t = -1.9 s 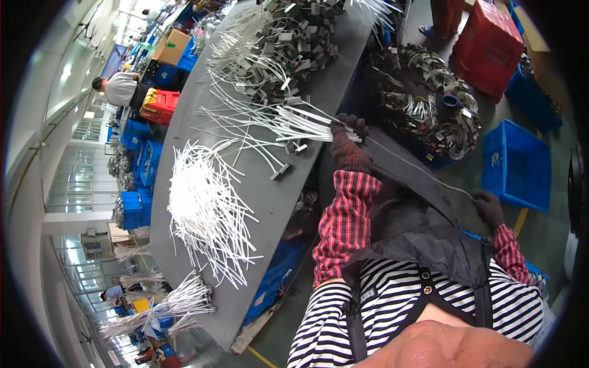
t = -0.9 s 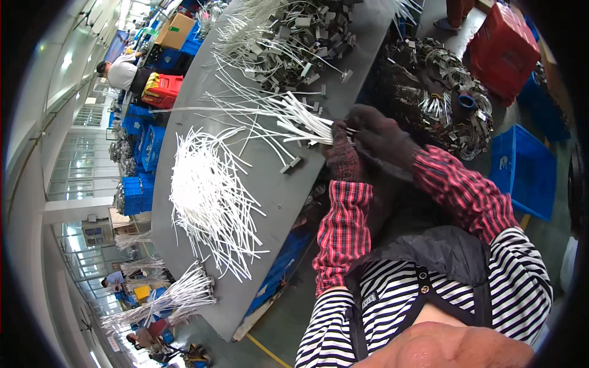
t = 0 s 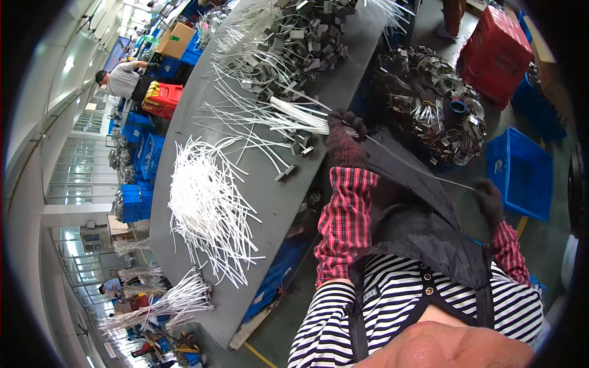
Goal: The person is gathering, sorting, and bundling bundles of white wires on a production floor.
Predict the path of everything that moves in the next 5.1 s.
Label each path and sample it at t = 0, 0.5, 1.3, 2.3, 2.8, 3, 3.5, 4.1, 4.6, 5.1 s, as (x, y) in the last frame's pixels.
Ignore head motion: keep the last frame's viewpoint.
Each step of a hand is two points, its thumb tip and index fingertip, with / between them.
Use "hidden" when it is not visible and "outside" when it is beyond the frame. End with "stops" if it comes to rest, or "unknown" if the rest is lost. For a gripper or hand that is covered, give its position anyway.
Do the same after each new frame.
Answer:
bunch of white sleeve tubes: (304, 117) (281, 137) (250, 131) (270, 89) (259, 121) (274, 117) (280, 112) (272, 102) (268, 118) (285, 118)
thin wire with metal clip: (391, 153) (409, 166) hidden hidden hidden hidden hidden hidden hidden hidden
thin wire with metal clip: hidden hidden (272, 67) (360, 123) (400, 155) (377, 146) (250, 111) hidden hidden hidden
thin wire with metal clip: hidden hidden hidden hidden hidden hidden hidden (314, 99) (398, 152) (369, 141)
left hand: (330, 113)/(341, 111) (307, 126)/(319, 124) (266, 138)/(276, 140) (304, 88)/(314, 90) (289, 115)/(296, 112) (322, 121)/(313, 113) (300, 127)/(300, 134) (308, 99)/(315, 101) (294, 107)/(303, 102) (317, 116)/(329, 113)
right hand: (476, 192)/(476, 184) (493, 206)/(493, 200) (307, 89)/(291, 78) (440, 175)/(438, 166) (489, 202)/(487, 198) (466, 186)/(462, 181) (320, 128)/(312, 104) (351, 152)/(342, 143) (486, 198)/(484, 191) (455, 175)/(452, 159)

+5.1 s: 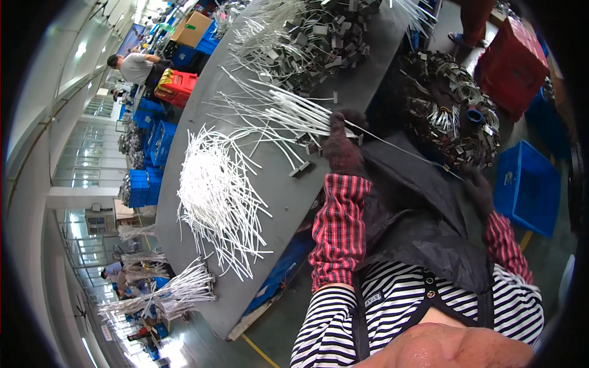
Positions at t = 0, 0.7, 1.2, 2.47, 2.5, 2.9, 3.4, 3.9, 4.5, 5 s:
bunch of white sleeve tubes: (304, 114) (261, 129) (243, 158) (240, 145) (244, 144) (285, 128) (268, 116) (306, 84) (278, 121) (242, 148)
thin wire with metal clip: (387, 144) (291, 120) hidden hidden hidden hidden hidden hidden hidden hidden
thin wire with metal clip: hidden hidden hidden (382, 158) (377, 155) (258, 109) hidden hidden hidden hidden
thin wire with metal clip: hidden hidden hidden hidden hidden hidden hidden (403, 123) (392, 135) (388, 155)
left hand: (337, 114)/(348, 112) (275, 144)/(279, 151) (260, 151)/(265, 146) (264, 134)/(276, 128) (268, 134)/(280, 128) (318, 123)/(321, 122) (299, 118)/(307, 116) (325, 82)/(346, 86) (294, 105)/(305, 101) (264, 134)/(273, 128)
right hand: (467, 184)/(465, 168) (348, 147)/(341, 127) (308, 115)/(297, 111) (479, 190)/(476, 183) (476, 191)/(473, 184) (332, 132)/(324, 113) (335, 98)/(320, 89) (461, 165)/(461, 155) (478, 172)/(478, 165) (485, 187)/(486, 181)

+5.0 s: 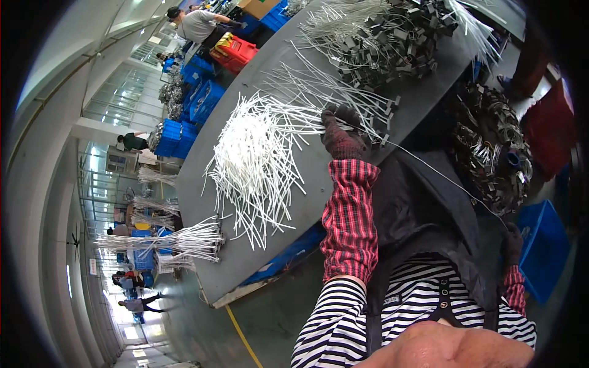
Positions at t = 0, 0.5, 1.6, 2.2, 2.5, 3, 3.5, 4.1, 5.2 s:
bunch of white sleeve tubes: (299, 119) (336, 108) (276, 160) (271, 190) (248, 217) hidden hidden hidden hidden
bundle of sleeved wires with metal clips: (336, 94) (336, 94) (336, 94) (336, 94) (336, 94) (336, 94) (333, 116) (321, 121) (291, 90)
left hand: (325, 112)/(334, 108) (368, 113)/(380, 120) (303, 168)/(309, 171) (284, 201)/(285, 207) (253, 229)/(248, 233) (313, 144)/(317, 141) (353, 144)/(354, 135) (329, 112)/(340, 114) outside/(226, 6)
right hand: (505, 229)/(507, 225) (493, 223)/(493, 217) (381, 139)/(384, 125) (406, 104)/(399, 92) (403, 105)/(398, 97) (368, 108)/(373, 105) (342, 125)/(345, 136) (351, 154)/(349, 145) (232, 79)/(228, 62)

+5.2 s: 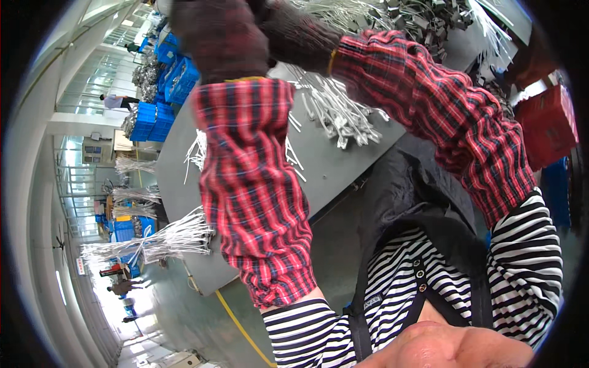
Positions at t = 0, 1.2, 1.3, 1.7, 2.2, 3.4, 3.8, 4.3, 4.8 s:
bundle of sleeved wires with metal clips: (308, 78) (250, 63) (251, 64) (268, 63) (253, 74) (267, 75) (266, 80) (316, 79) (324, 77)
left hand: outside (249, 26)/(240, 16) (236, 25)/(234, 23) (263, 26)/(249, 14) (251, 16)/(238, 12) (250, 21)/(259, 25) (242, 17)/(247, 19) outside/(299, 1) outside/(318, 11)
right hand: (237, 62)/(227, 40) (356, 125)/(355, 117) (358, 123)/(358, 113) (364, 126)/(362, 117) (368, 126)/(366, 118) (379, 107)/(373, 99) (359, 103)/(359, 102) (289, 83)/(294, 84) (390, 107)/(385, 88)

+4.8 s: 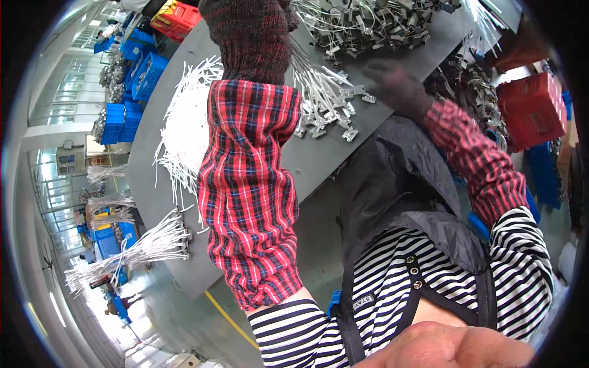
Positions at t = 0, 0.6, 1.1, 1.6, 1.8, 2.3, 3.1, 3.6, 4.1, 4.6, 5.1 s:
bundle of sleeved wires with metal clips: (296, 60) (305, 63) (230, 125) (317, 158) (320, 156) (322, 157) (323, 152) (339, 162) (341, 176) stops
flat silvery tie strip: hidden hidden hidden hidden hidden hidden hidden (310, 199) (303, 218) (309, 205) (303, 222)
left hand: outside outside (214, 122)/(186, 118) (306, 229)/(300, 220) (324, 216)/(329, 207) (346, 215)/(349, 215) (342, 209)/(344, 217) (352, 200)/(354, 204) (348, 210)/(342, 197) (350, 207)/(340, 200) (353, 210)/(342, 203)
right hand: (370, 90)/(364, 69) (246, 150)/(231, 125) (240, 131)/(241, 123) (297, 190)/(291, 190) (309, 198)/(298, 200) (438, 100)/(436, 91) (434, 77)/(430, 74) (354, 194)/(349, 194) (323, 172)/(321, 169) (313, 172)/(300, 173) (294, 190)/(279, 181)

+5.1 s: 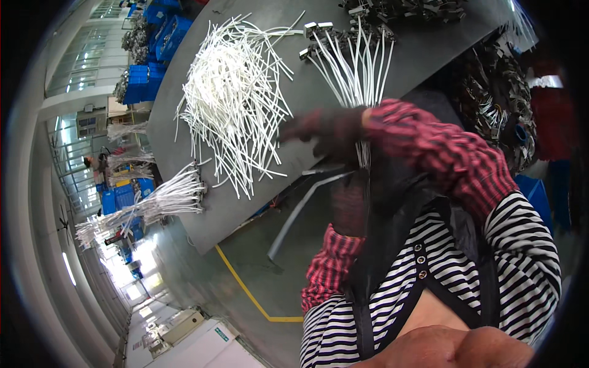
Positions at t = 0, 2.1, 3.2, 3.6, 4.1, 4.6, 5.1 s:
bundle of sleeved wires with metal clips: (362, 143) (364, 119) (358, 132) (356, 128) (358, 126) (356, 122) (358, 128)
flat silvery tie strip: (318, 183) (385, 194) (389, 126) (349, 169) (350, 160) hidden hidden
left hand: (370, 177)/(360, 169) (356, 167)/(343, 158) (335, 168)/(344, 168) (332, 170)/(331, 167) (336, 169)/(334, 166) (350, 165)/(350, 158) (342, 169)/(349, 171)
right hand: (311, 148)/(297, 137) (366, 159)/(354, 154) (377, 167)/(375, 171) (363, 180)/(352, 174) (351, 172)/(345, 173) (361, 168)/(346, 152) (363, 184)/(359, 175)

